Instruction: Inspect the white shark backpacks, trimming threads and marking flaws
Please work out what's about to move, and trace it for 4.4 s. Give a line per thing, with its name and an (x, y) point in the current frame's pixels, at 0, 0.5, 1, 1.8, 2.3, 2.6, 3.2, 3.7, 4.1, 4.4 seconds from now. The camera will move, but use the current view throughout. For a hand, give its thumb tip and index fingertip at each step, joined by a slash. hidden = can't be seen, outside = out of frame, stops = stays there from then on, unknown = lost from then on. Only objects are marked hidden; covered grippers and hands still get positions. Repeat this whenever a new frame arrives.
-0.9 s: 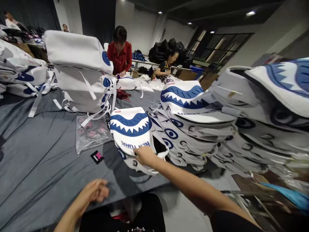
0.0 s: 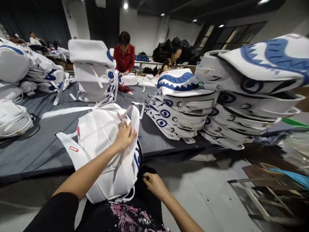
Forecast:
white shark backpack: (109, 151) (116, 147) (123, 146) (127, 139) (126, 135) (126, 133) (126, 133) (126, 132) (127, 132) (123, 141)
green pen-shaped lighter: (146, 177) (132, 136) (137, 145) (139, 147) (150, 139) (151, 138) (150, 140) (149, 141) (147, 140) (143, 141)
left hand: (164, 143)/(162, 133) (161, 161)/(163, 155) (157, 136)/(152, 133) (149, 123)/(144, 121) (153, 139)/(152, 135) (154, 139)/(150, 139) (154, 139)/(152, 140) (154, 139)/(152, 140) (154, 139)/(151, 139) (151, 140)/(149, 134)
right hand: (172, 178)/(172, 181) (154, 140)/(152, 133) (160, 152)/(157, 140) (159, 152)/(155, 142) (160, 136)/(162, 136) (160, 133)/(161, 136) (158, 136)/(158, 137) (158, 137)/(158, 138) (157, 137)/(157, 138) (157, 138)/(157, 140)

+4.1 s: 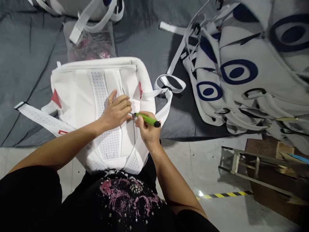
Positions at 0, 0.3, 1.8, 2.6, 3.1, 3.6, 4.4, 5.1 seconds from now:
white shark backpack: (104, 113) (101, 131) (120, 152) (122, 142) (123, 141) (120, 140) stops
green pen-shaped lighter: (148, 119) (140, 121) (135, 146) (138, 143) (134, 134) (134, 131) (131, 131) (130, 131)
left hand: (160, 116)/(156, 114) (156, 115)/(153, 106) (143, 118)/(162, 90) (149, 117)/(166, 93) (155, 112)/(164, 89) (152, 112)/(164, 88) (150, 105)/(163, 88) (152, 108)/(163, 88)
right hand: (166, 117)/(166, 116) (166, 119)/(164, 119) (156, 136)/(155, 124) (158, 134)/(156, 124) (156, 131)/(153, 123) (156, 130)/(149, 123) (154, 128)/(147, 124) (153, 128)/(147, 123)

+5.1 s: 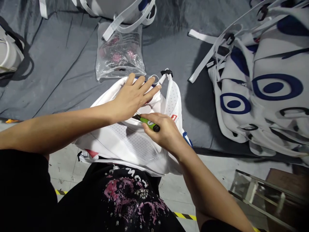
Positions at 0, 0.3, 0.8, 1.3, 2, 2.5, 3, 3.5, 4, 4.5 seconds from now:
white shark backpack: (135, 129) (135, 135) (137, 141) (139, 137) (142, 138) (138, 132) (141, 131) (140, 136) (139, 138) (136, 138)
green pen-shaped lighter: (147, 122) (140, 125) (126, 146) (127, 134) (138, 97) (127, 78) (132, 82) (125, 120) (121, 123) (119, 123)
left hand: (171, 105)/(187, 86) (160, 109)/(182, 88) (144, 110)/(164, 79) (138, 112)/(161, 78) (140, 102)/(159, 79) (141, 111)/(154, 74) (140, 108)/(155, 73) (135, 105)/(152, 76) stops
right hand: (170, 124)/(164, 118) (166, 126)/(161, 118) (152, 138)/(147, 131) (153, 130)/(149, 122) (157, 111)/(152, 99) (149, 99)/(147, 82) (158, 104)/(156, 84) (153, 121)/(148, 115) (152, 120)/(146, 115) (151, 120)/(145, 115)

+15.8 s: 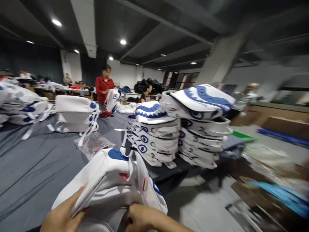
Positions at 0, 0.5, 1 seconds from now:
white shark backpack: (111, 192) (135, 132) (123, 107)
right hand: (156, 231)/(151, 230) (165, 177)/(153, 162) (144, 146)/(142, 144)

